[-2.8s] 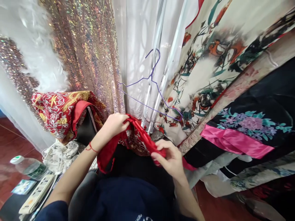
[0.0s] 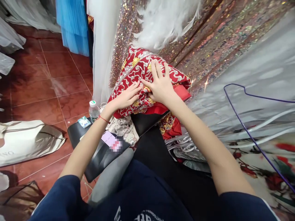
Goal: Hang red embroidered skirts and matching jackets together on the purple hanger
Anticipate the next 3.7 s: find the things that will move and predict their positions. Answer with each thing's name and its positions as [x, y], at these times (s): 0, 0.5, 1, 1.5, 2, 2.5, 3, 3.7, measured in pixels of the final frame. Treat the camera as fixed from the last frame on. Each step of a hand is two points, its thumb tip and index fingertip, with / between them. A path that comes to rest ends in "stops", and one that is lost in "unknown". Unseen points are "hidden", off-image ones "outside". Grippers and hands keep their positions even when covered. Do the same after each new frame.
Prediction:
red embroidered skirt: [141, 83] [146, 79] [192, 83] [203, 140] [231, 164] [206, 152] [231, 159] [245, 167]
purple wire hanger: [260, 120] [260, 120] [260, 120] [260, 120] [260, 120] [260, 120] [260, 120] [280, 115]
left hand: [139, 96]/[144, 87] [142, 96]/[136, 83] [157, 100]/[148, 73] [280, 132]/[286, 134] [242, 155]/[251, 152] [184, 119]/[184, 119] [246, 104]/[231, 112] [242, 120]/[229, 117]
right hand: [141, 93]/[139, 77] [150, 79]/[143, 73] [249, 76]/[243, 66] [215, 154]/[215, 140] [282, 177]/[273, 159] [261, 185]/[243, 170] [287, 201]/[278, 198] outside

